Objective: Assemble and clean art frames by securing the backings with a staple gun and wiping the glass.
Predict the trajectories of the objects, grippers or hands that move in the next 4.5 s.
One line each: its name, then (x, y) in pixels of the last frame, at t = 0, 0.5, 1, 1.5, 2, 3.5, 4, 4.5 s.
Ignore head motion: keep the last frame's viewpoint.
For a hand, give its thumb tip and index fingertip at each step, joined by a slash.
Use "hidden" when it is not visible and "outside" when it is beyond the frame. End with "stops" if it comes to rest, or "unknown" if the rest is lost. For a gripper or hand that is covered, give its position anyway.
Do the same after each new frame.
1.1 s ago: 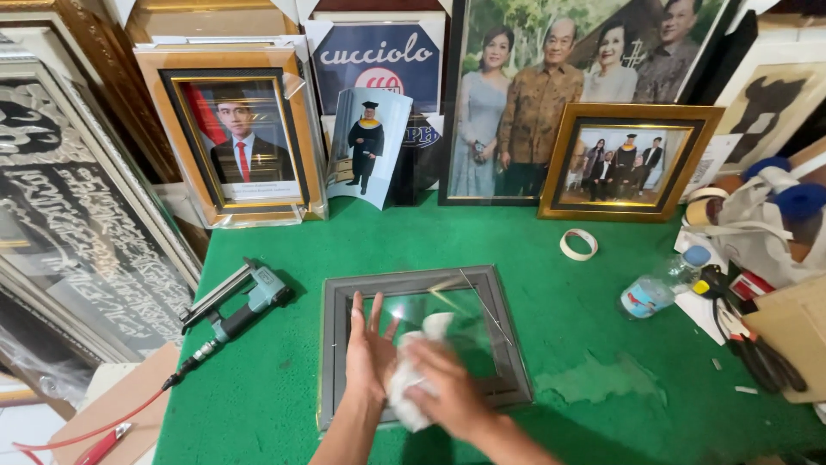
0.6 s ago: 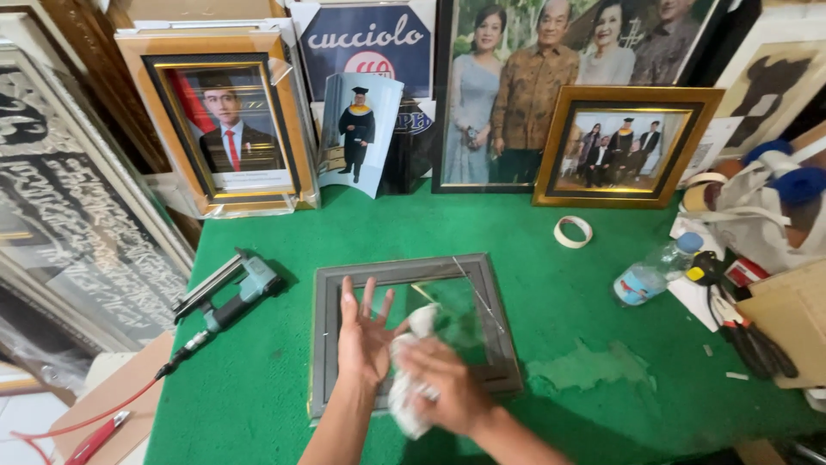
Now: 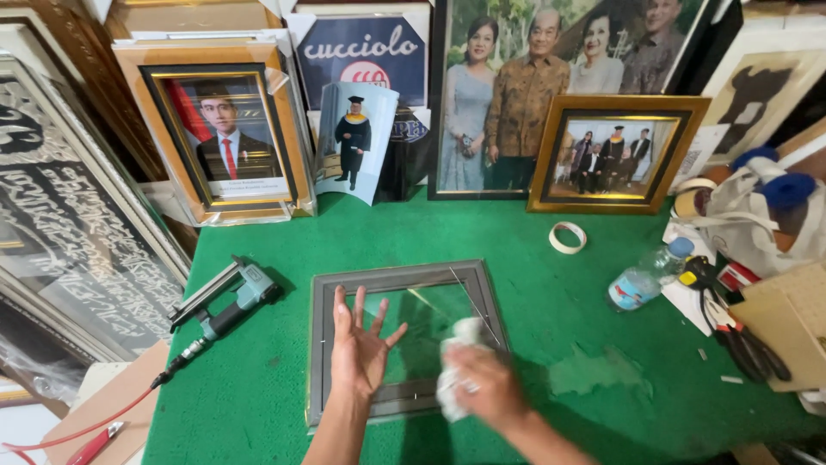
white wiping cloth: (457, 369) (432, 311) (369, 308) (352, 286) (428, 273) (403, 321) (399, 350) (426, 360)
clear glass pane: (408, 341) (406, 343) (406, 339) (399, 331) (400, 320) (402, 329) (402, 335) (410, 338)
left hand: (342, 306)/(340, 286) (335, 313)/(348, 288) (319, 319)/(362, 280) (317, 307)/(370, 273) (334, 294)/(341, 275) (341, 296)/(344, 280) (352, 294)/(344, 279) (356, 301)/(356, 282)
right hand: (458, 381)/(452, 353) (431, 300)/(428, 284) (364, 302)/(357, 282) (338, 273)/(337, 257) (425, 275)/(417, 261) (402, 323)/(397, 317) (396, 342)/(389, 313) (427, 354)/(423, 325)

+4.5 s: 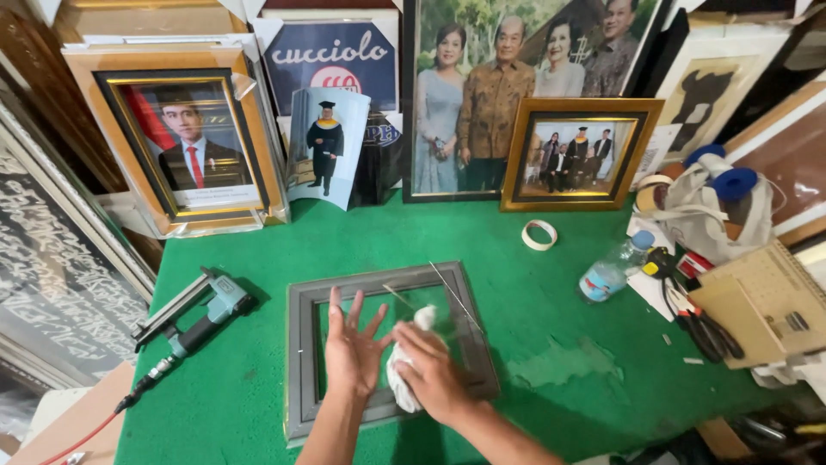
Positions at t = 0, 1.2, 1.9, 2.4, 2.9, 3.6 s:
white wiping cloth: (407, 362) (361, 290) (356, 333) (388, 234) (508, 249) (337, 281)
clear glass pane: (390, 341) (361, 333) (351, 310) (347, 341) (318, 361) (370, 328)
left hand: (332, 307)/(332, 288) (298, 295)/(306, 262) (276, 287)/(295, 254) (295, 315)/(343, 265) (219, 350)/(269, 298) (296, 312)/(352, 268)
right hand: (407, 356)/(402, 327) (357, 300)/(345, 277) (368, 335)/(352, 313) (382, 226)/(390, 241) (512, 224)/(504, 244) (348, 286)/(339, 265)

